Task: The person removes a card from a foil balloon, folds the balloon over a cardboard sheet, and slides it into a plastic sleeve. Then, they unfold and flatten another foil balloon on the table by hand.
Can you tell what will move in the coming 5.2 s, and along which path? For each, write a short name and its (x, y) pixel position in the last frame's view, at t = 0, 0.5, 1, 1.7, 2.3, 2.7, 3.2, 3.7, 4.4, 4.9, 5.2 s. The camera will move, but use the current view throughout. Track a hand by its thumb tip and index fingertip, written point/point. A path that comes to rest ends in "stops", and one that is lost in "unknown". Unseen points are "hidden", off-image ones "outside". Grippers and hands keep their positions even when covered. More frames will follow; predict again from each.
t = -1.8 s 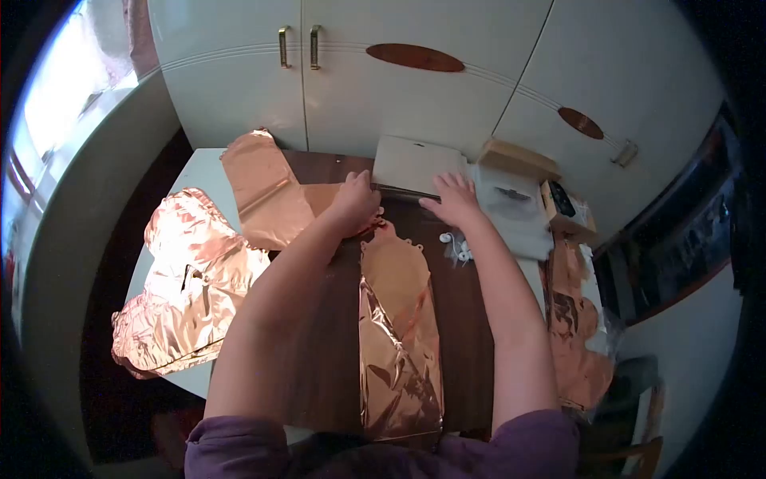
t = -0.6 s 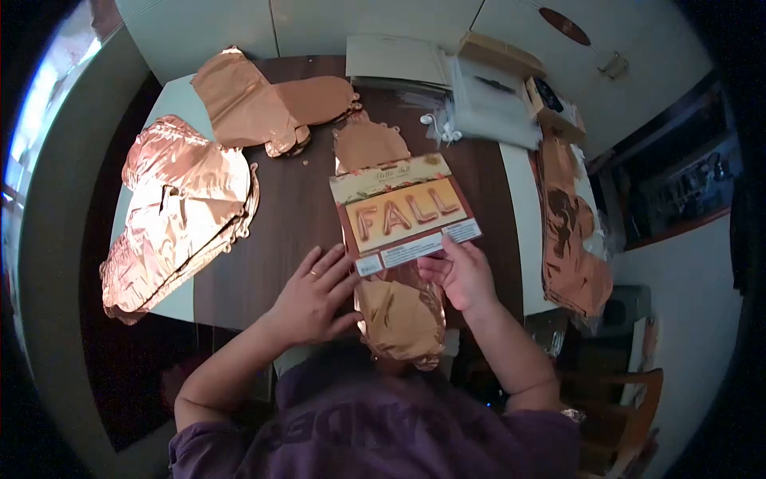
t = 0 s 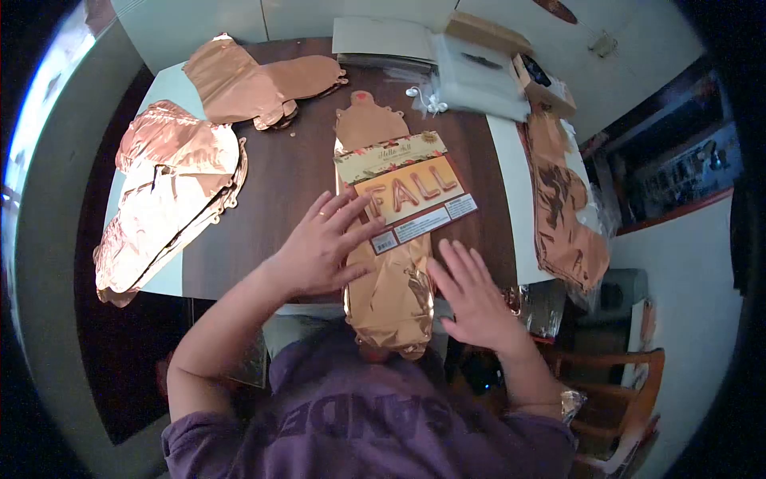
printed FALL cardboard card: (405, 192) (389, 214) (387, 233) (373, 214) (373, 214) (369, 212) (432, 122) (376, 254) (380, 254) stops
rose gold foil balloon: (385, 254) (384, 267) (385, 288) (370, 223) (368, 217) (364, 212) (375, 216) (376, 186) (383, 180) (379, 189) (389, 245)
left hand: (367, 267)/(379, 219) (345, 268)/(369, 237) (333, 318)/(360, 279) (341, 273)/(342, 245) (382, 313)/(396, 257) (377, 315)/(402, 264) (367, 331)/(399, 281) (377, 321)/(390, 278) (373, 289)/(385, 243) (370, 288)/(387, 245) (346, 277)/(351, 237)
right hand: (443, 310)/(431, 264) (421, 304)/(414, 290) (420, 312)/(413, 298) (404, 250)/(420, 226) (418, 258)/(434, 236) (406, 180)/(414, 152) (500, 122)/(494, 120) (417, 212)/(415, 199) (400, 182)/(404, 180) (404, 211)/(402, 201) (421, 255)/(410, 235)

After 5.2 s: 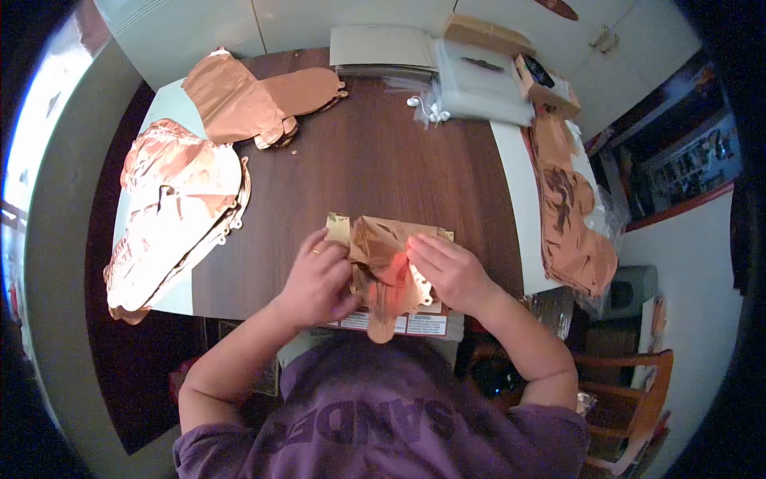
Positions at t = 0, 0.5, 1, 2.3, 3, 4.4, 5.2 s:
printed FALL cardboard card: (388, 274) (399, 305) (487, 262) (399, 274) (398, 269) (404, 251) (404, 251)
rose gold foil balloon: (393, 263) (402, 296) (481, 265) (397, 265) (399, 258) (405, 241) (401, 235)
left hand: (352, 295)/(356, 256) (379, 337)/(379, 269) (362, 320)/(356, 249) (365, 319)/(377, 290) (363, 284)/(337, 243) (355, 261)/(366, 228) (354, 283)/(364, 266)
right hand: (425, 272)/(414, 252) (410, 368)/(409, 302) (476, 313)/(486, 290) (435, 270)/(441, 284) (434, 270)/(436, 285) (353, 327)/(368, 275) (428, 279)/(440, 256)

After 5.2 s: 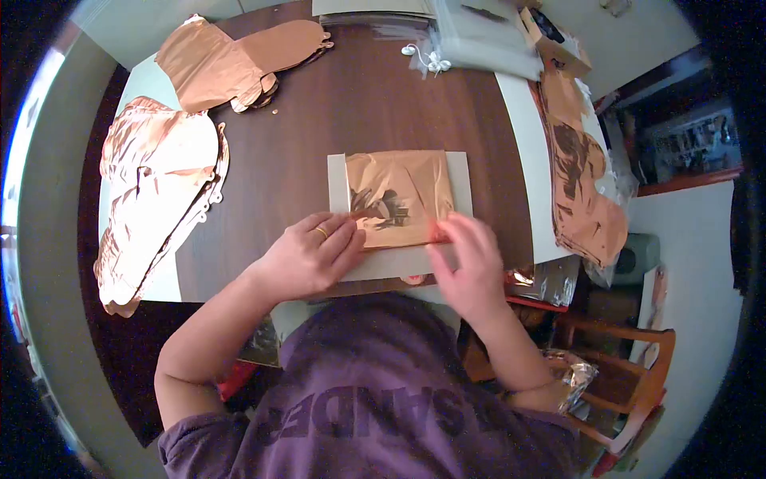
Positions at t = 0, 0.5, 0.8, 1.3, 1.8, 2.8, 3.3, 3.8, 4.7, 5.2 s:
printed FALL cardboard card: (400, 216) (392, 214) (394, 212) (399, 209) (401, 209) (403, 214) (408, 215) (415, 214) (400, 212) (407, 214)
rose gold foil balloon: (399, 199) (393, 198) (397, 194) (405, 192) (406, 190) (409, 193) (414, 195) (415, 194) (398, 193) (402, 196)
left hand: (348, 255)/(358, 236) (339, 248)/(335, 224) (344, 229)/(320, 184) (354, 220)/(347, 204) (356, 212)/(351, 217) (354, 202)/(347, 172) (353, 203)/(358, 156) (352, 207)/(364, 162) (357, 266)/(372, 230) (369, 267)/(386, 241)
right hand: (431, 248)/(445, 222) (432, 220)/(430, 229) (433, 225)/(430, 230) (435, 226)/(433, 223) (445, 219)/(456, 203) (438, 240)/(444, 252) (432, 249)/(441, 262) (444, 258)/(459, 238) (447, 250)/(435, 229) (395, 285)/(411, 232)

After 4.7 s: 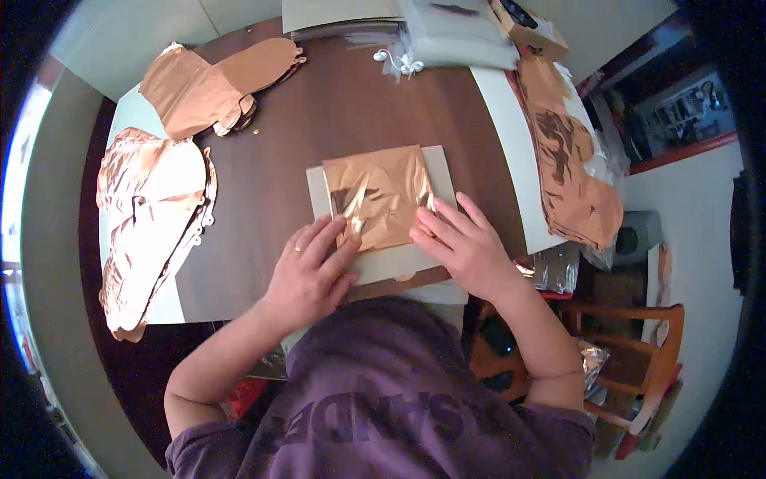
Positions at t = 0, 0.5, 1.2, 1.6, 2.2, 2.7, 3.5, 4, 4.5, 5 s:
printed FALL cardboard card: (383, 218) (391, 219) (389, 219) (389, 219) (405, 267) (402, 283) (410, 271) (400, 268) (380, 260) (379, 261)
rose gold foil balloon: (379, 199) (384, 201) (383, 202) (385, 202) (404, 255) (403, 272) (405, 267) (395, 261) (378, 248) (370, 248)
left hand: (347, 274)/(357, 238) (359, 275)/(372, 247) (338, 308)/(346, 251) (369, 246)/(376, 196) (389, 263)/(388, 208) (387, 280)/(378, 214) (375, 219)/(369, 208) (386, 242)/(373, 201) (382, 295)/(369, 226) (382, 295)/(366, 225)
right hand: (435, 250)/(420, 231) (388, 289)/(397, 236) (377, 299)/(389, 237) (380, 297)/(389, 237) (452, 315)/(457, 306) (419, 316)/(427, 286) (420, 312)/(422, 303) (412, 304)/(415, 290) (407, 336)/(414, 353) (360, 263)/(380, 200)

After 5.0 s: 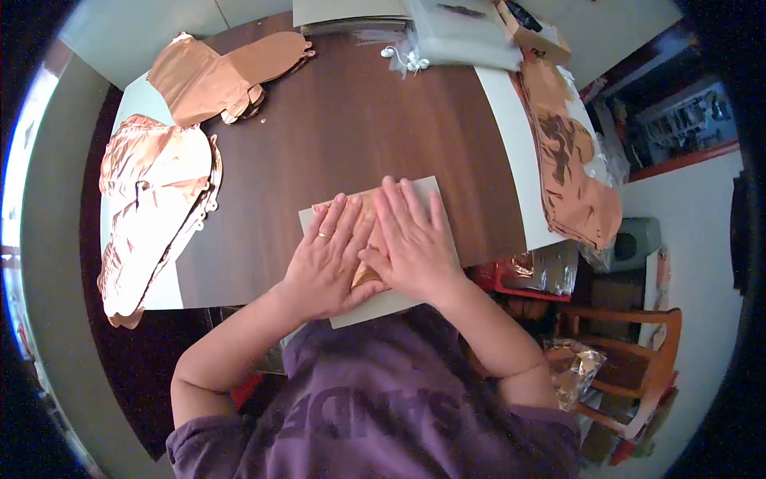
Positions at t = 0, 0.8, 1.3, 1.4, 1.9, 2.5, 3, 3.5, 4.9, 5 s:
printed FALL cardboard card: (381, 250) (373, 253) (378, 255) (380, 256) (465, 262) (361, 218) (349, 224) (368, 236) stops
rose gold foil balloon: (372, 237) (370, 239) (376, 242) (379, 243) (373, 245) (376, 236) (355, 227) (380, 234) (371, 234) (371, 233)
left hand: (382, 285)/(369, 215) (389, 266)/(338, 205) (388, 284)/(347, 203) (382, 301)/(356, 208) (347, 297)/(355, 216) (356, 293)/(352, 211) (343, 288)/(325, 228) (347, 289)/(350, 266) (376, 263)/(358, 190) (375, 261)/(355, 187)
right hand: (362, 252)/(383, 190) (374, 248)/(391, 189) (473, 230)/(476, 212) (477, 263)/(477, 266) (528, 276)/(518, 265) (433, 228)/(448, 228) (365, 192)/(350, 164) (399, 205)/(387, 180) (422, 257)/(428, 267) (421, 254)/(426, 262)

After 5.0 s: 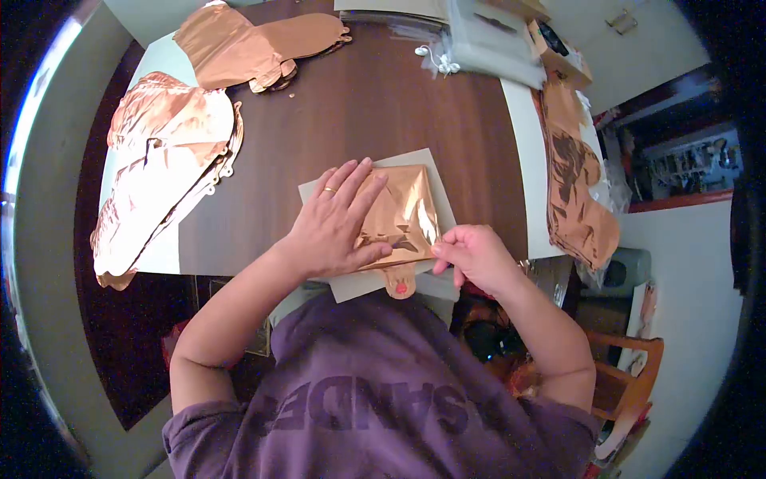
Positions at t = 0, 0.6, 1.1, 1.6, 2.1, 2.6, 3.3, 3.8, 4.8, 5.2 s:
left hand: (389, 247)/(381, 173) (397, 255)/(389, 167) (420, 249)/(438, 207) (387, 190)/(383, 146) (362, 206)/(348, 167) (318, 200)/(323, 184) (316, 193)/(315, 171) (331, 205)/(324, 176) (329, 197)/(333, 208) (330, 201)/(323, 222)
right hand: (433, 247)/(436, 256) (439, 238)/(446, 228) (439, 239)/(453, 214) (438, 240)/(452, 220) (391, 222)/(393, 168) (382, 219)/(389, 161) (381, 220)/(389, 161) (382, 219)/(388, 160) (384, 219)/(383, 161) (375, 220)/(384, 162)

